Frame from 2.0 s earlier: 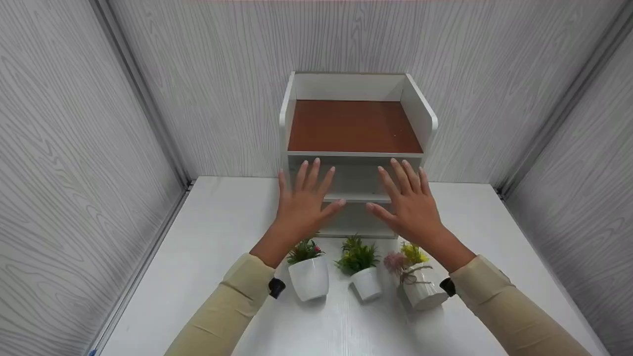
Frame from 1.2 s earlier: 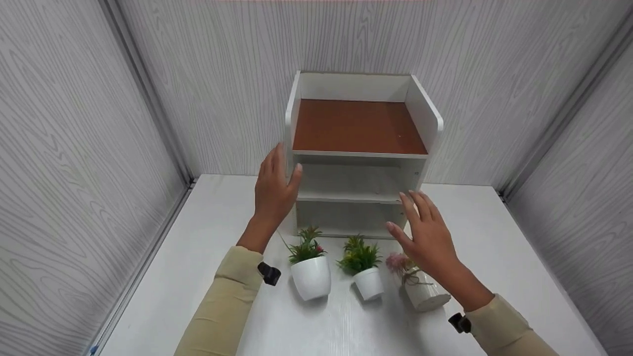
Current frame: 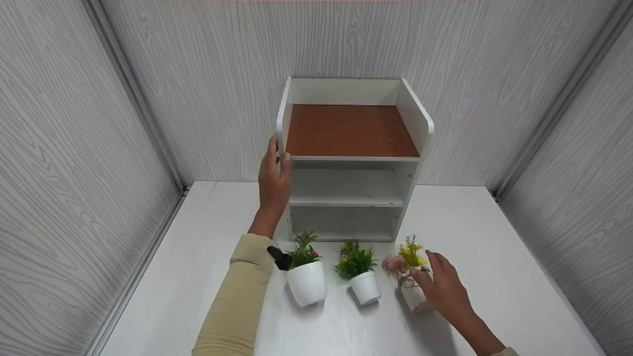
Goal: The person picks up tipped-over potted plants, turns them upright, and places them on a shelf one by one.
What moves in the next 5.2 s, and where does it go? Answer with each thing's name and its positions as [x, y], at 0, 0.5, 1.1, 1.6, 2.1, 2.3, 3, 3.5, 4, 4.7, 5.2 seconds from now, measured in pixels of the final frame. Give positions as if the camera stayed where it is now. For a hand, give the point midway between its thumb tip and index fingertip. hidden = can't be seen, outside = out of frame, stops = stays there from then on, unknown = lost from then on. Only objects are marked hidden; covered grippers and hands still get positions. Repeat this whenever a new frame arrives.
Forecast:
right hand: [415, 252] [414, 264] [413, 270] [413, 269] [416, 262] [416, 262] [419, 275] [416, 273] stops

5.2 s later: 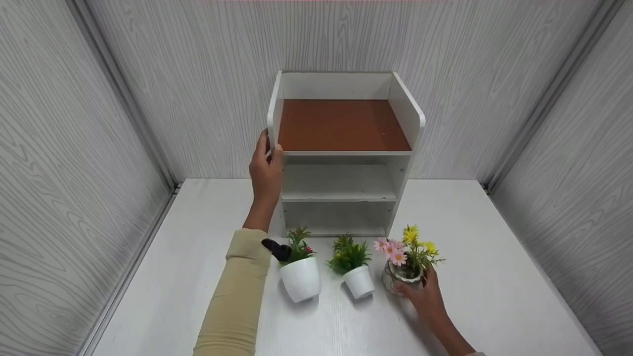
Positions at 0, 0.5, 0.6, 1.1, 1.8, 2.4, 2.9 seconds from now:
ribbed twine-tied pot with pink and yellow flowers: [405, 270] [405, 269] [405, 269] [405, 268] [410, 253] [407, 228] [406, 201]
right hand: [405, 263] [403, 262] [403, 262] [401, 260] [406, 245] [405, 221] [406, 194]

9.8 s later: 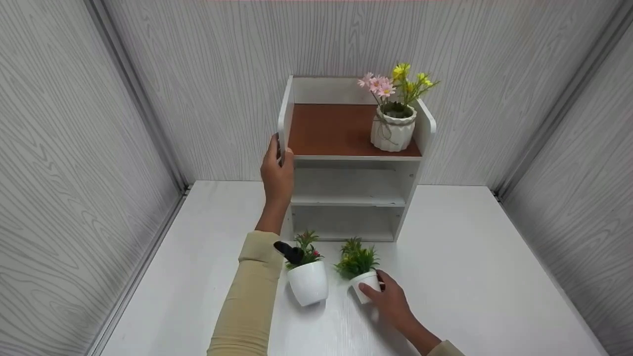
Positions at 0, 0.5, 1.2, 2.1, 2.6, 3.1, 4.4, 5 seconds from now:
small white pot with yellow flowers: [362, 274] [367, 268] [369, 271] [369, 263] [370, 265] [369, 266] [367, 259] [372, 222]
right hand: [363, 270] [368, 265] [370, 269] [368, 264] [365, 265] [365, 266] [366, 254] [367, 220]

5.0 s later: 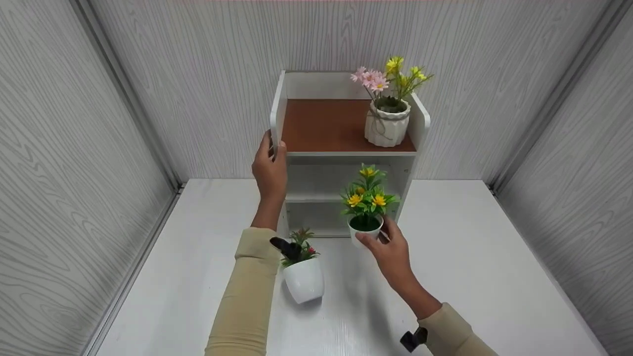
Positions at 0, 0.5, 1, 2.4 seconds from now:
small white pot with yellow flowers: [366, 219] [354, 163] [345, 130] [347, 114]
right hand: [362, 216] [352, 164] [342, 130] [344, 114]

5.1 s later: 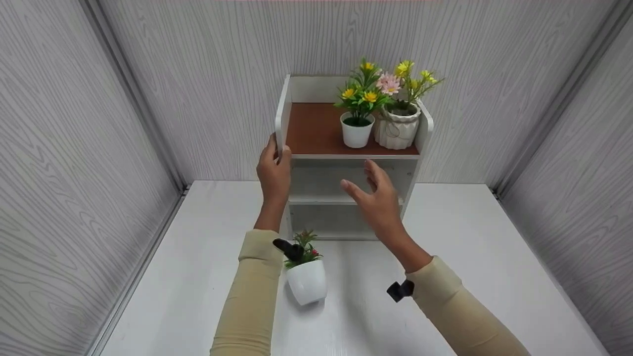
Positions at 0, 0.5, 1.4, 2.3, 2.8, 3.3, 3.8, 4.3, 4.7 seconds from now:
rounded white pot with red flowers: [306, 272] [306, 272] [306, 272] [309, 272] [326, 262] [331, 263] stops
right hand: [350, 167] [338, 209] [316, 264] [311, 268] [328, 259] [330, 262] [333, 264] stops

